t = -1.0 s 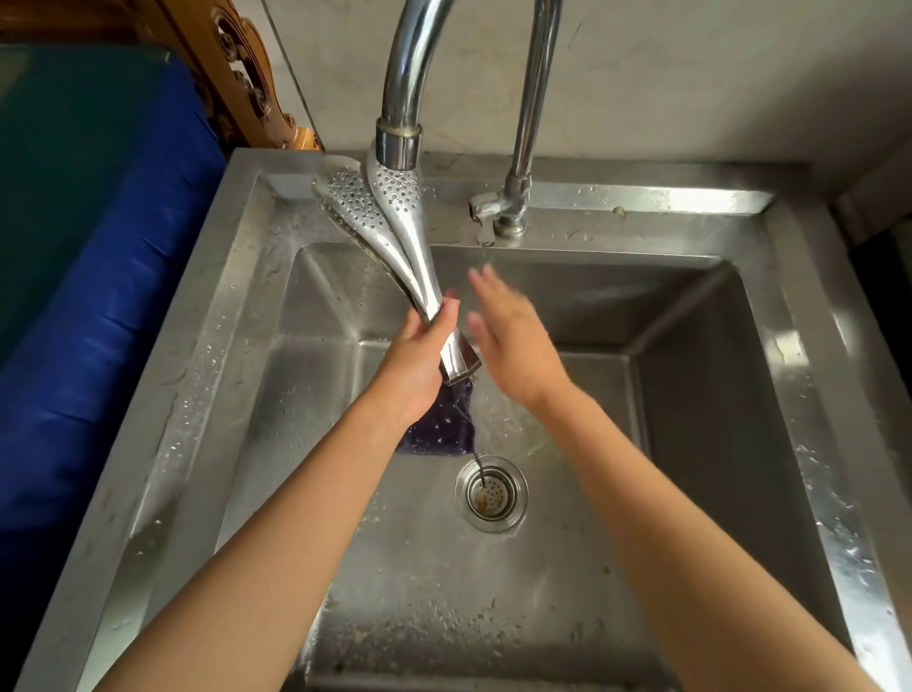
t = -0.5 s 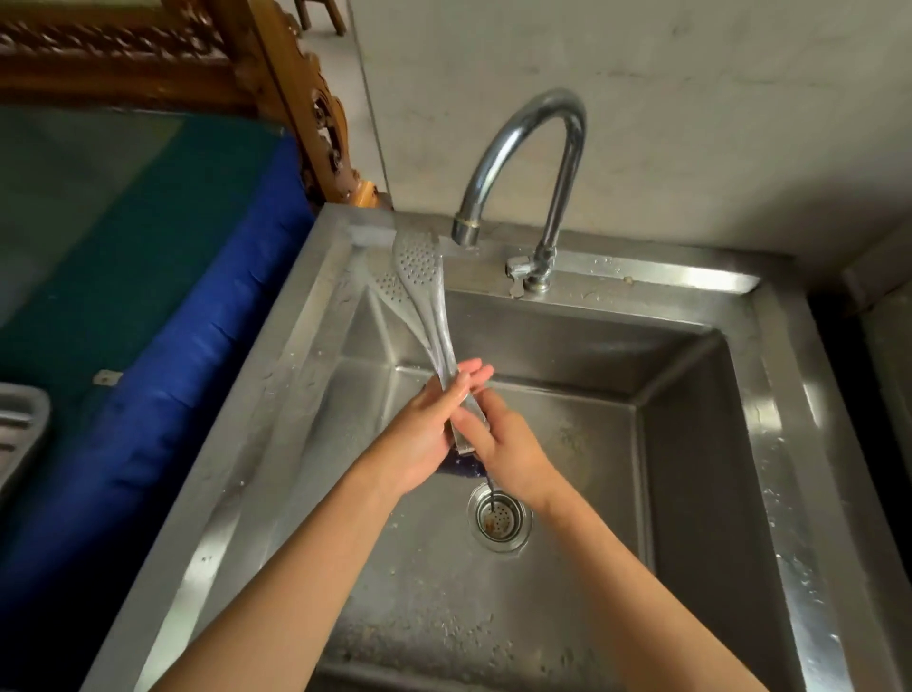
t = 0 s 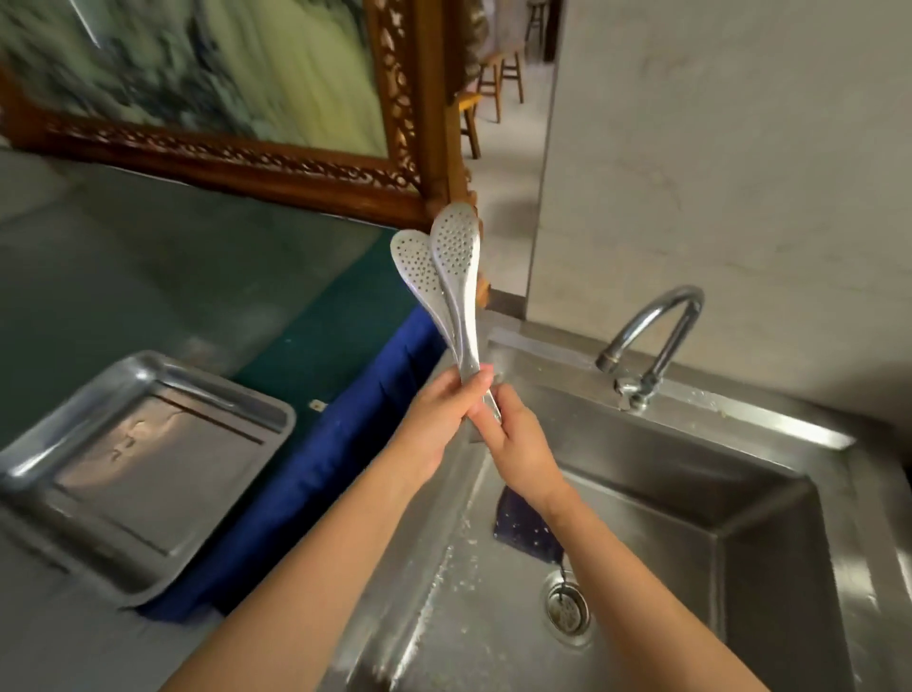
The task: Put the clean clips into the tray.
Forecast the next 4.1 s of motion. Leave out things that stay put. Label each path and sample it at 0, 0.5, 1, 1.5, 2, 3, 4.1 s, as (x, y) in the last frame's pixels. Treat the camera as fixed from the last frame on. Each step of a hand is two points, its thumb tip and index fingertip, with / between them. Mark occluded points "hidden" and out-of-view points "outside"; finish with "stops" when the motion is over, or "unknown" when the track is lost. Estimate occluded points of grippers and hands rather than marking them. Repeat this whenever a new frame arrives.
perforated steel tongs: (443, 317) (370, 338) (438, 424) (276, 410) (12, 477) (54, 466) (100, 495)
perforated steel tongs: (465, 310) (393, 320) (459, 409) (339, 360) (141, 405) (147, 428) (152, 429)
left hand: (491, 374)/(497, 367) (452, 366)/(481, 365) (508, 438)/(538, 458) (321, 430)/(326, 433) (65, 489)/(61, 501) (95, 475)/(121, 477) (76, 532)/(87, 526)
right hand: (468, 400)/(473, 414) (439, 402)/(457, 381) (508, 450)/(549, 464) (372, 379)/(412, 382) (166, 417)/(203, 405) (151, 431)/(174, 413) (155, 510)/(171, 500)

